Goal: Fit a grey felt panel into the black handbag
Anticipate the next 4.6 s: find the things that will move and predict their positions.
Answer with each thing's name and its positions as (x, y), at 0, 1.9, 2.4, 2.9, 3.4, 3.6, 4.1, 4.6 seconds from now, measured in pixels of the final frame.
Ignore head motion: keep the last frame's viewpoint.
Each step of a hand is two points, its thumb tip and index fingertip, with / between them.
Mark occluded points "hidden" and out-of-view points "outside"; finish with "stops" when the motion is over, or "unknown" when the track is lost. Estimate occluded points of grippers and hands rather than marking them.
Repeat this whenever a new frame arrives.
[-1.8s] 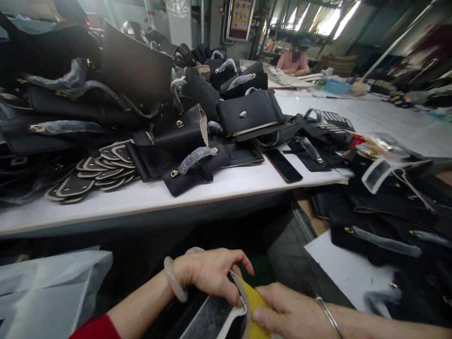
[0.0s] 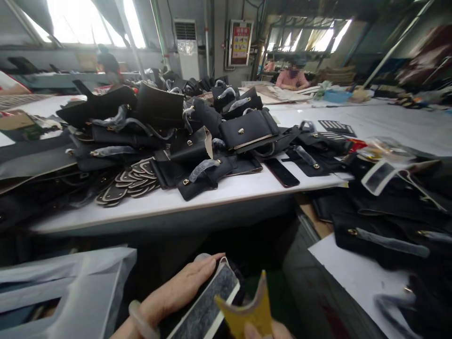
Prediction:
black handbag with grey felt panel: (206, 309) hidden hidden hidden (220, 289) (222, 289) (221, 290) (219, 298)
yellow notched scraper tool: hidden hidden (225, 248) (234, 254) (232, 253) (233, 253) (234, 254) (236, 257)

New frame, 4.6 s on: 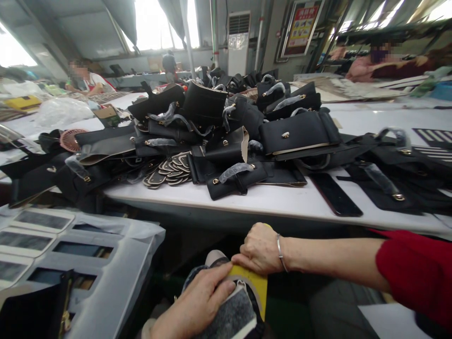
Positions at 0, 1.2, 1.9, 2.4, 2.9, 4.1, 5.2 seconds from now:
black handbag with grey felt panel: (230, 316) (221, 333) (213, 326) (208, 337) outside outside outside
yellow notched scraper tool: (256, 279) (259, 296) (265, 263) (243, 256) hidden hidden outside
left hand: (234, 281)/(241, 287) (237, 289)/(246, 296) (235, 287)/(234, 297) (236, 287)/(236, 296) outside outside outside
right hand: (233, 259)/(250, 258) (239, 267)/(259, 277) (261, 244)/(258, 278) (234, 274)/(237, 277) unknown

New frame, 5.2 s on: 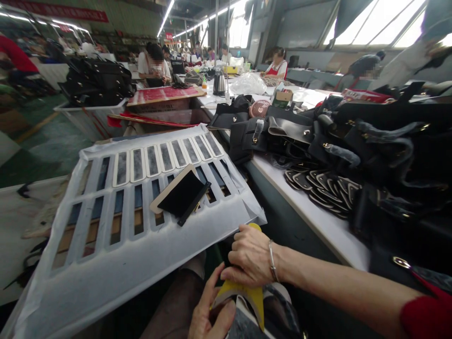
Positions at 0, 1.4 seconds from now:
black handbag with grey felt panel: (253, 325) outside
yellow notched scraper tool: (247, 287) (262, 324)
left hand: (227, 299)/(221, 267) (241, 306)/(254, 310)
right hand: (220, 277)/(241, 267) (236, 287)/(255, 301)

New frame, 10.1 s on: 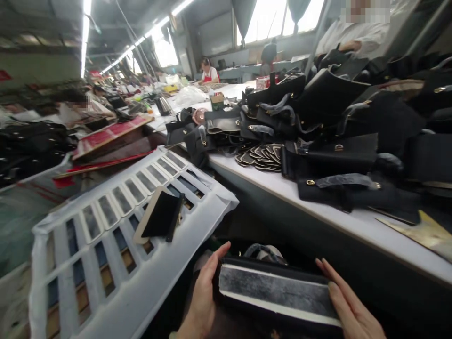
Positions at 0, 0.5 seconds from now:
black handbag with grey felt panel: (275, 294) (260, 284)
left hand: (210, 250)/(224, 244) (260, 293)/(246, 242)
right hand: (330, 281)/(321, 262) (273, 292)/(275, 251)

